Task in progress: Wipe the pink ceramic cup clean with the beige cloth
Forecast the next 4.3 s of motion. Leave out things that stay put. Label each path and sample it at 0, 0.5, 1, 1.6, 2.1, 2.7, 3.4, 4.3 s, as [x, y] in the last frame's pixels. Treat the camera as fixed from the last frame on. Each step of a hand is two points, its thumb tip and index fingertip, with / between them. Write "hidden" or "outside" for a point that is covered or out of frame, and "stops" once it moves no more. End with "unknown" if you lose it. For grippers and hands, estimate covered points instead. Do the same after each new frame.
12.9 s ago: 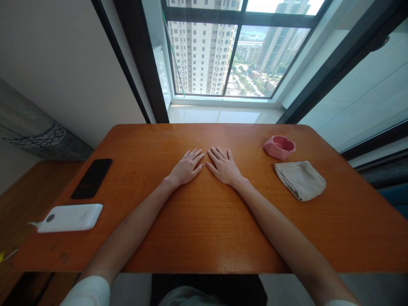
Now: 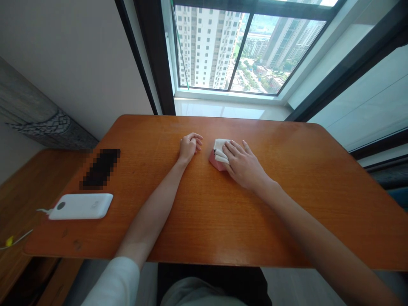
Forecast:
pink ceramic cup: [221, 157] [222, 155] [222, 154] [234, 154] [228, 154] [228, 155] [226, 157] [223, 158]
beige cloth: [224, 151] [225, 154] [229, 152] [269, 148] [273, 151] [277, 147] [268, 152] [267, 154]
left hand: [196, 141]/[202, 140] [197, 141]/[202, 140] [198, 141]/[203, 141] [237, 173]/[239, 142] [227, 170]/[228, 142] [229, 167]/[222, 139] [225, 179]/[229, 144] [229, 162]/[223, 148]
right hand: [223, 161]/[222, 148] [213, 161]/[216, 155] [210, 160]/[218, 164] [239, 144]/[241, 158] [242, 141]/[232, 151] [243, 142]/[232, 156] [240, 142]/[231, 156] [239, 144]/[233, 160]

